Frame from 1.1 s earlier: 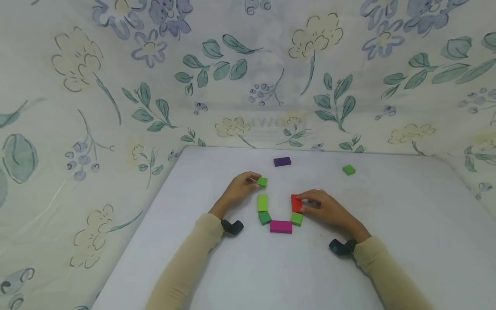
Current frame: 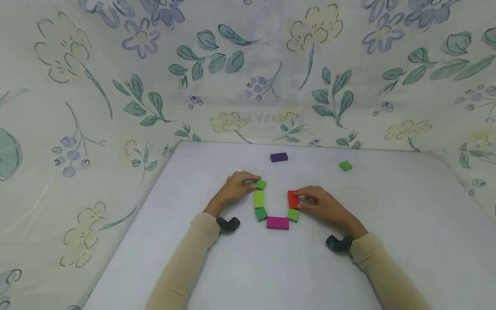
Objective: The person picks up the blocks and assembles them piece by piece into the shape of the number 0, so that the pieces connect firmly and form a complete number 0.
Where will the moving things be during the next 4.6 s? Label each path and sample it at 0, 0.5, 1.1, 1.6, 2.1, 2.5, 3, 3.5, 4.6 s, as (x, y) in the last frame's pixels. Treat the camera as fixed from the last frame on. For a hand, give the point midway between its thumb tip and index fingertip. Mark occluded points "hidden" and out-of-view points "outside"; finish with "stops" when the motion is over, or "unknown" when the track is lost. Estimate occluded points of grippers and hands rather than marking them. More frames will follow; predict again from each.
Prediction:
right hand: (282, 200) (282, 200) (282, 200) (282, 200) (282, 200) (282, 199) (284, 196) (290, 188) (335, 162)

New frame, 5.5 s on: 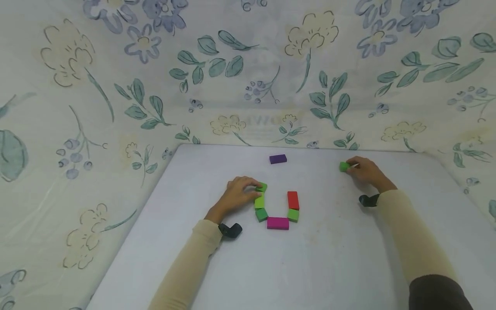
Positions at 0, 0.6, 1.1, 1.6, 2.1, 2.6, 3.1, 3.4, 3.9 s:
small green square block: (345, 166) (329, 168) (316, 173) (305, 176) (296, 178) (288, 181) (288, 185) stops
right hand: (333, 166) (318, 167) (306, 172) (295, 174) (285, 177) (277, 180) (277, 184) stops

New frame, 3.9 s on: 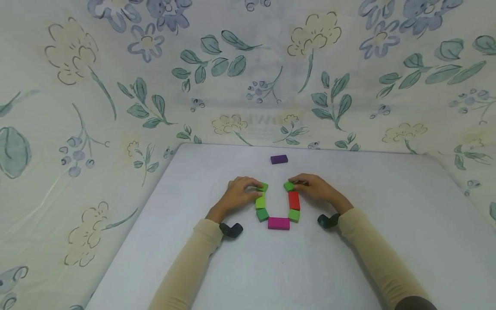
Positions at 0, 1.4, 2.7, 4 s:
right hand: (278, 184) (277, 175) (265, 162) (262, 168)

